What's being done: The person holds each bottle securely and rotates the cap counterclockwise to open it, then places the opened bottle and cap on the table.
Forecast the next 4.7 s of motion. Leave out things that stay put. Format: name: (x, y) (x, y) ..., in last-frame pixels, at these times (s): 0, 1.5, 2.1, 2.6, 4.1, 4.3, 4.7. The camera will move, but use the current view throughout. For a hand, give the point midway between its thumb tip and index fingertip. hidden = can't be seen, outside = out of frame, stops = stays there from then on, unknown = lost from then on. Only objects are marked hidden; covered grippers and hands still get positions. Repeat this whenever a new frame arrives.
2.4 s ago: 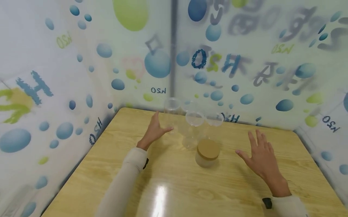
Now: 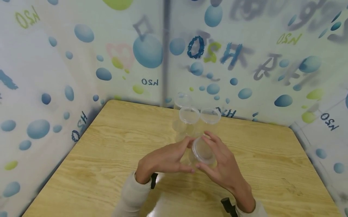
clear plastic jar: (191, 156) (190, 160) (191, 155) (191, 156) (190, 149) stops
clear plastic screw lid: (204, 150) (201, 153) (203, 148) (203, 149) (201, 142) stops
left hand: (194, 155) (195, 153) (193, 149) (194, 151) (191, 143) stops
right hand: (196, 149) (192, 155) (195, 149) (195, 152) (195, 144) stops

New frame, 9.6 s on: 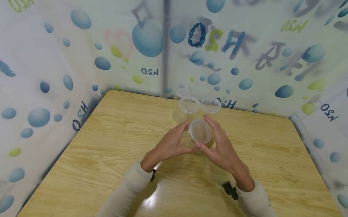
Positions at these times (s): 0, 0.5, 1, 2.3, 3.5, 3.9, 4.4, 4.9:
clear plastic jar: (189, 140) (191, 140) (190, 140) (156, 126) (140, 122) (136, 122) (134, 121) (134, 120)
clear plastic screw lid: (201, 131) (202, 133) (202, 132) (236, 129) (242, 140) (242, 142) stops
left hand: (192, 136) (194, 136) (193, 137) (155, 118) (138, 113) (134, 113) (131, 113) (129, 113)
right hand: (197, 131) (195, 131) (196, 132) (231, 129) (238, 138) (238, 139) (241, 142) (240, 147)

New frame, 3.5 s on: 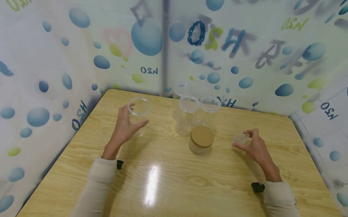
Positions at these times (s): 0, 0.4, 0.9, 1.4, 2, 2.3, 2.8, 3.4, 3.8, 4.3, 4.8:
clear plastic jar: (186, 118) (186, 118) (186, 118) (186, 118) (186, 118) (186, 118) (186, 118) (186, 118) (179, 121) (175, 128) (177, 134)
clear plastic screw lid: (189, 104) (189, 104) (189, 104) (189, 104) (189, 104) (189, 104) (189, 104) (189, 104) (180, 105) (180, 111) (184, 119)
left hand: (138, 113) (133, 113) (130, 113) (128, 113) (128, 110) (158, 113) (183, 113) (184, 112) (177, 113) (174, 119) (178, 125)
right hand: (238, 137) (238, 138) (241, 141) (239, 145) (240, 145) (240, 145) (240, 145) (240, 146) (240, 146) (240, 146) (242, 136)

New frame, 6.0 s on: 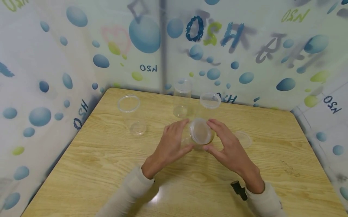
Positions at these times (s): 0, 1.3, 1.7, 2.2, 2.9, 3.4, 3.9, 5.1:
right hand: (202, 134) (198, 136) (197, 136) (195, 136) (193, 134) (193, 133) (192, 131) (195, 129)

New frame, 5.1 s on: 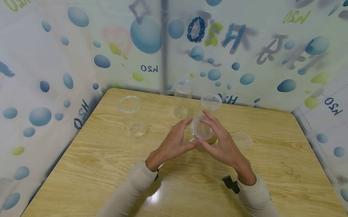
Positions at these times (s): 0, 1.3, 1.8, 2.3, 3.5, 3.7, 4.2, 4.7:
clear plastic jar: (191, 137) (191, 136) (192, 136) (191, 137) (192, 137) (191, 136) (185, 132) (179, 127)
clear plastic screw lid: (203, 128) (204, 127) (204, 127) (204, 127) (206, 130) (208, 129) (213, 129) (222, 130)
left hand: (193, 130) (194, 131) (194, 131) (195, 130) (195, 132) (194, 131) (188, 125) (180, 117)
right hand: (196, 130) (197, 128) (198, 128) (196, 128) (199, 128) (200, 127) (207, 124) (216, 127)

